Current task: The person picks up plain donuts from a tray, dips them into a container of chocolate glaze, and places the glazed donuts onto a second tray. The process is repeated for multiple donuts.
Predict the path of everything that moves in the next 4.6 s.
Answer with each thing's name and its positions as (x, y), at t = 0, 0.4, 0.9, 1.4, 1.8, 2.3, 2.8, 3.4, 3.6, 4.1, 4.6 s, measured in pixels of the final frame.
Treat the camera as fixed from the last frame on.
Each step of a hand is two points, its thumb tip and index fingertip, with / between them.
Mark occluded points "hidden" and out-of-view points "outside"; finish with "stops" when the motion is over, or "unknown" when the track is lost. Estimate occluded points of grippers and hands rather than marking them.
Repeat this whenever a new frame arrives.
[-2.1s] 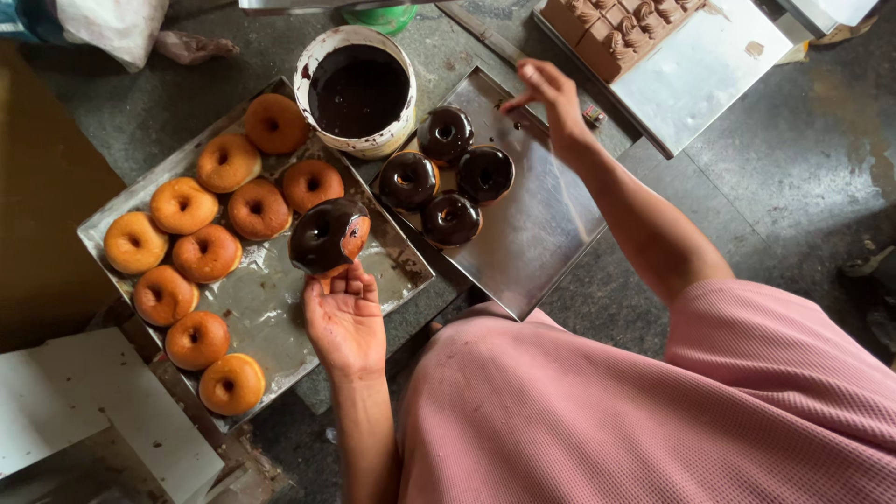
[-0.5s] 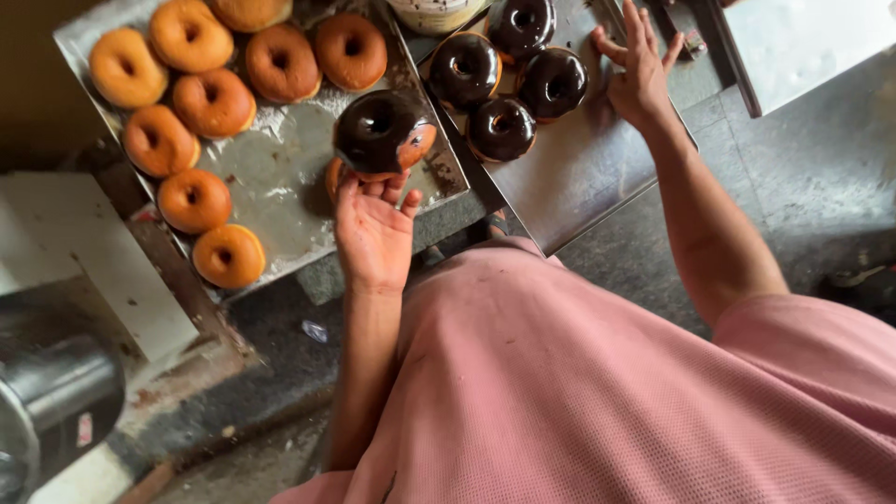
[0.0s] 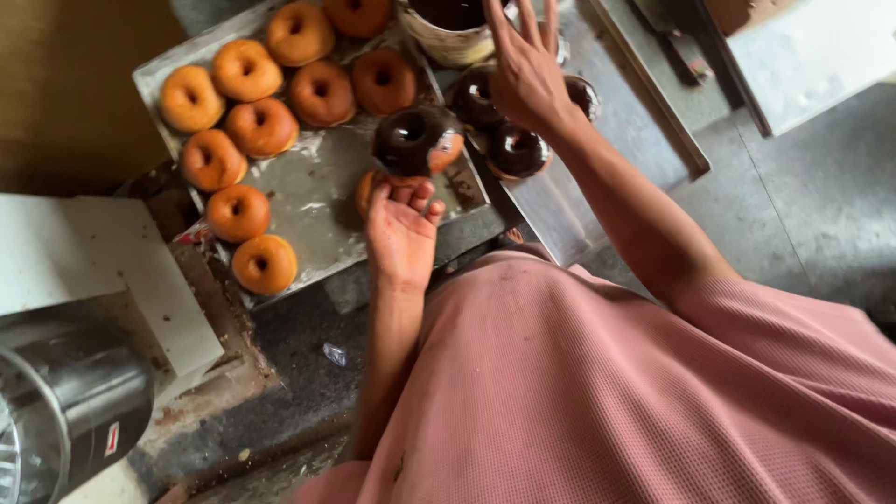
chocolate-glazed donut: (417, 141) (426, 155) (443, 131) (377, 158) (374, 176) (404, 173) (461, 145) (463, 127) (451, 131) (417, 144) (479, 140)
left hand: (381, 187)/(397, 181) (399, 193)/(408, 175) (414, 166)/(440, 153) (365, 189)/(381, 178) (360, 209)/(368, 200) (384, 206)/(384, 200) (434, 188)/(435, 175) (443, 172)/(440, 157) (432, 174)/(427, 159) (409, 190)/(387, 170) (464, 190)/(441, 166)
right hand: (513, 71)/outside (493, 182)/(500, 81) (469, 221)/(495, 152) (439, 245)/(422, 184) (468, 85)/(489, 5) (483, 100)/(490, 38) (532, 155)/(538, 79) (522, 177)/(565, 90) (506, 194)/(548, 104) (491, 191)/(521, 114) (538, 156)/(520, 105)

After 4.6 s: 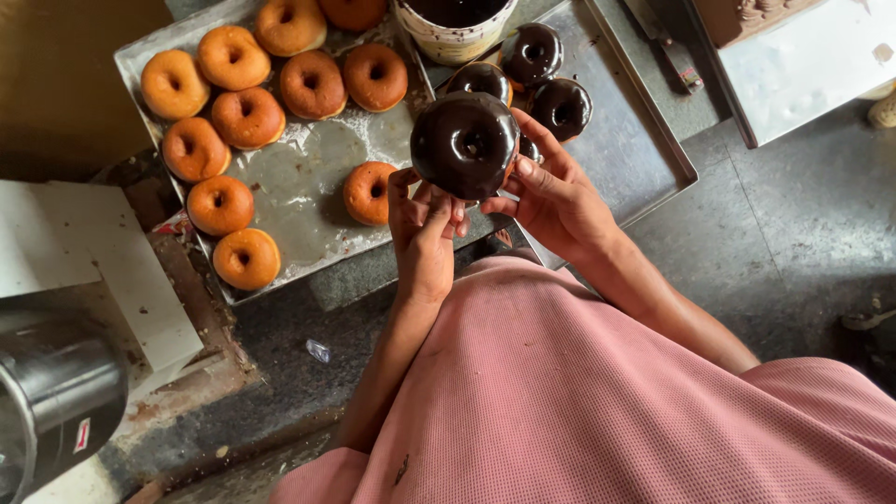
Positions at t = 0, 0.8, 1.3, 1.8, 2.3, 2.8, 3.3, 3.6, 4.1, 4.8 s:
chocolate-glazed donut: (465, 144) (622, 37) (599, 44) (594, 52) stops
ring donut: (371, 192) (371, 192) (371, 192) (371, 192) (371, 192) (371, 192) (373, 195) (374, 194) (379, 195) (414, 182)
left hand: (450, 193)/(427, 168) (417, 201)/(422, 188) (417, 205)/(420, 197) (404, 201)/(407, 196) (358, 218)/(351, 211) (360, 209)/(319, 203) (375, 200)/(323, 195) (374, 200)/(325, 195) (365, 201)/(327, 200) (382, 199)/(334, 177)
right hand: (524, 162)/(508, 110) (646, 52)/(658, 35) (623, 56)/(629, 49) (621, 71)/(619, 62) (622, 84)/(614, 62) (622, 81)/(625, 70) (548, 126)/(573, 99) (534, 158)/(561, 126) (526, 159)/(544, 128) (449, 183)/(448, 142)

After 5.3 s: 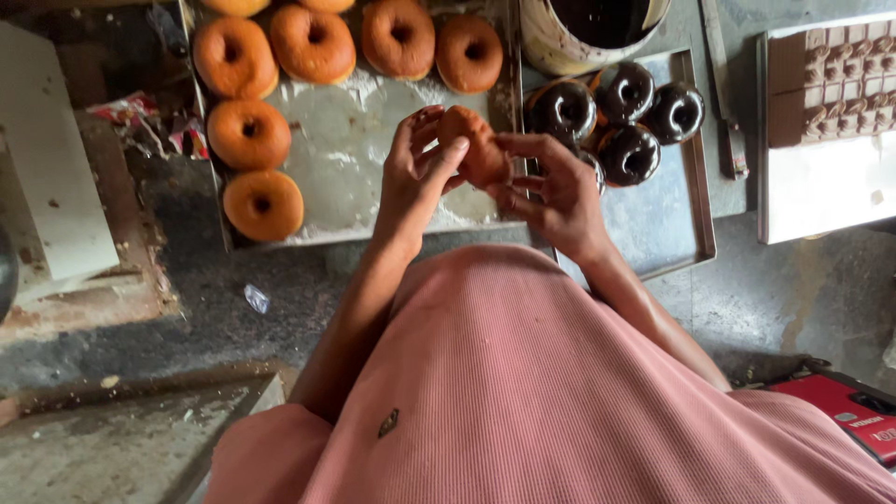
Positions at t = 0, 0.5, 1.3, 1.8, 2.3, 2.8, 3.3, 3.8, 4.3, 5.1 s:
ring donut: (475, 147) (464, 137) (556, 38) outside outside outside outside outside outside outside
left hand: (459, 140)/(441, 107) (428, 129)/(452, 76) (380, 109)/(373, 95) (383, 101)/(377, 87) (399, 91)/(393, 76) (491, 51)/(478, 24) (687, 9)/outside (634, 24)/outside (508, 55)/outside (438, 168)/(397, 135)
right hand: (497, 191)/(504, 137) (457, 192)/(469, 78) unknown

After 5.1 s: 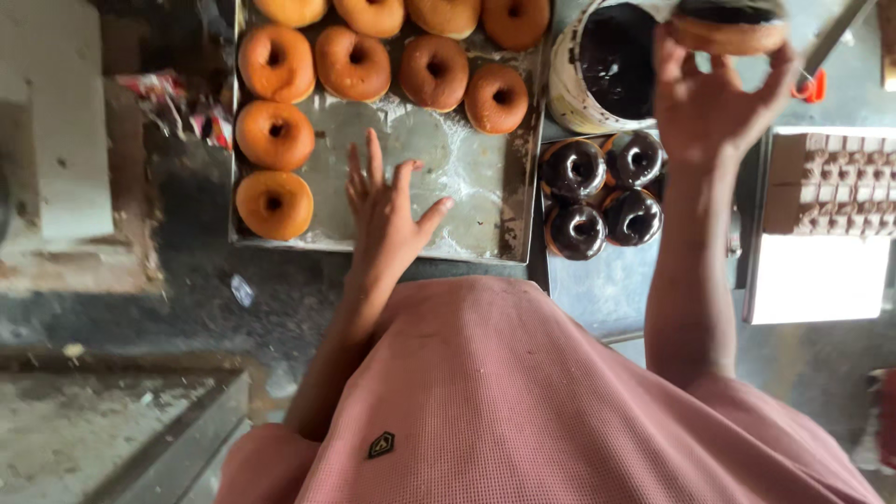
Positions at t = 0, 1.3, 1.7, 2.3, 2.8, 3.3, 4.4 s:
ring donut: (727, 25) (669, 265) (663, 236) (682, 235) stops
ring donut: (497, 98) (497, 98) (497, 98) (495, 91) (491, 164) (453, 156) (650, 42)
left hand: (450, 202)/(417, 165) (513, 248)/(509, 189) (513, 235)/(504, 178) (447, 191)/(426, 146) (436, 174)/(433, 155) (432, 163)/(409, 136) (427, 169)/(410, 152)
right hand: (792, 47)/(714, 12) (720, 299)/(679, 273) (716, 286)/(687, 270) (479, 127)/(522, 61) (521, 161)/(481, 137) (460, 185)/(479, 120) (630, 74)/outside

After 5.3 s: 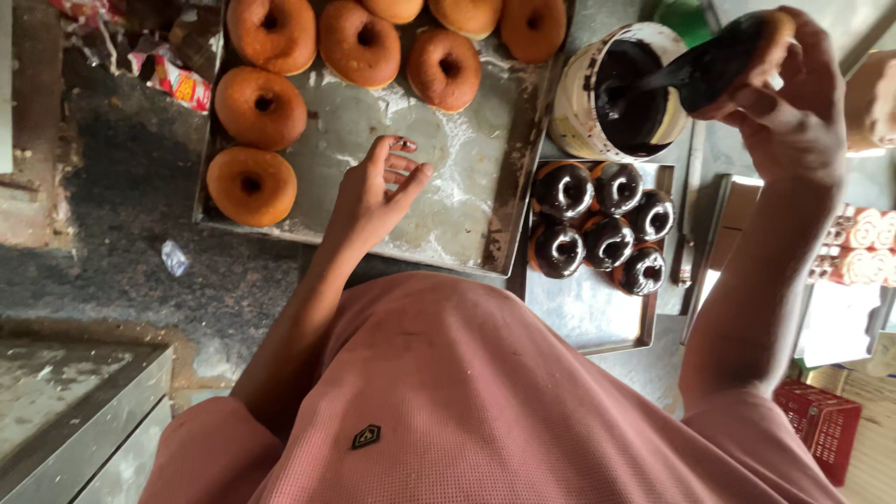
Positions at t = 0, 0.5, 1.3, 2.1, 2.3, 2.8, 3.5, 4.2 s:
ring donut: (734, 64) (687, 106) (754, 98) (722, 103) (711, 103) (705, 121) (730, 152) (715, 168)
left hand: (428, 169)/(410, 148) (483, 186)/(466, 153) (488, 206)/(474, 172) (489, 200)/(479, 170) (487, 204)/(476, 172) (617, 225)/(632, 136) (662, 125)/(661, 76) (630, 205)/(660, 113)
right hand: (735, 100)/(764, 25) (669, 126)/(718, 61) (741, 137)/(807, 75) (762, 127)/(728, 90) (747, 127)/(702, 93) (744, 146)/(690, 107) (768, 183)/(742, 130) (743, 205)/(756, 147)

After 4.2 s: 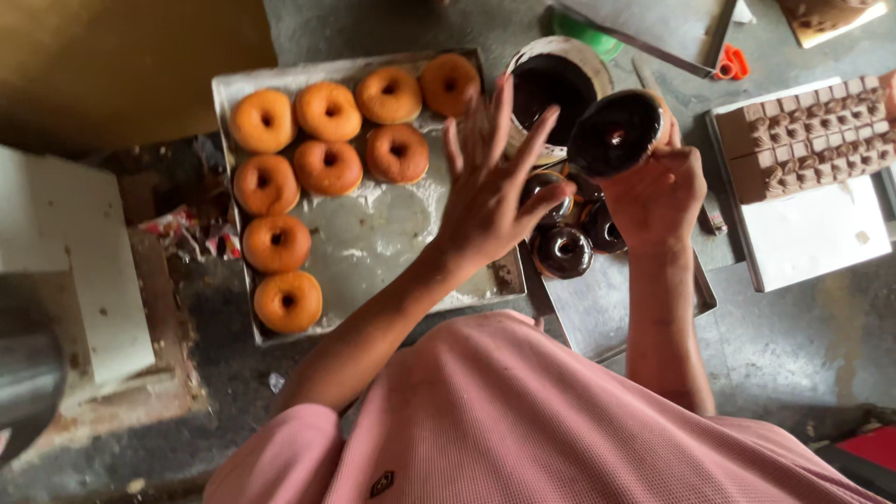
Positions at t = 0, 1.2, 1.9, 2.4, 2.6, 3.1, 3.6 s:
ring donut: (617, 134) (649, 102) (658, 133) (702, 218) (669, 261) (588, 298) (586, 325)
left hand: (567, 196)/(548, 116) (549, 182)/(543, 104) (653, 191)/(624, 102) (577, 202)/(556, 115) (560, 228)/(540, 158) (465, 259)/(439, 251) (333, 389)/(299, 385)
right hand: (664, 151)/(645, 101) (696, 117)/(652, 93) (709, 147)/(654, 123) (754, 233)/(716, 194) (717, 271)/(679, 248) (645, 288)/(625, 283) (586, 274)/(592, 259)

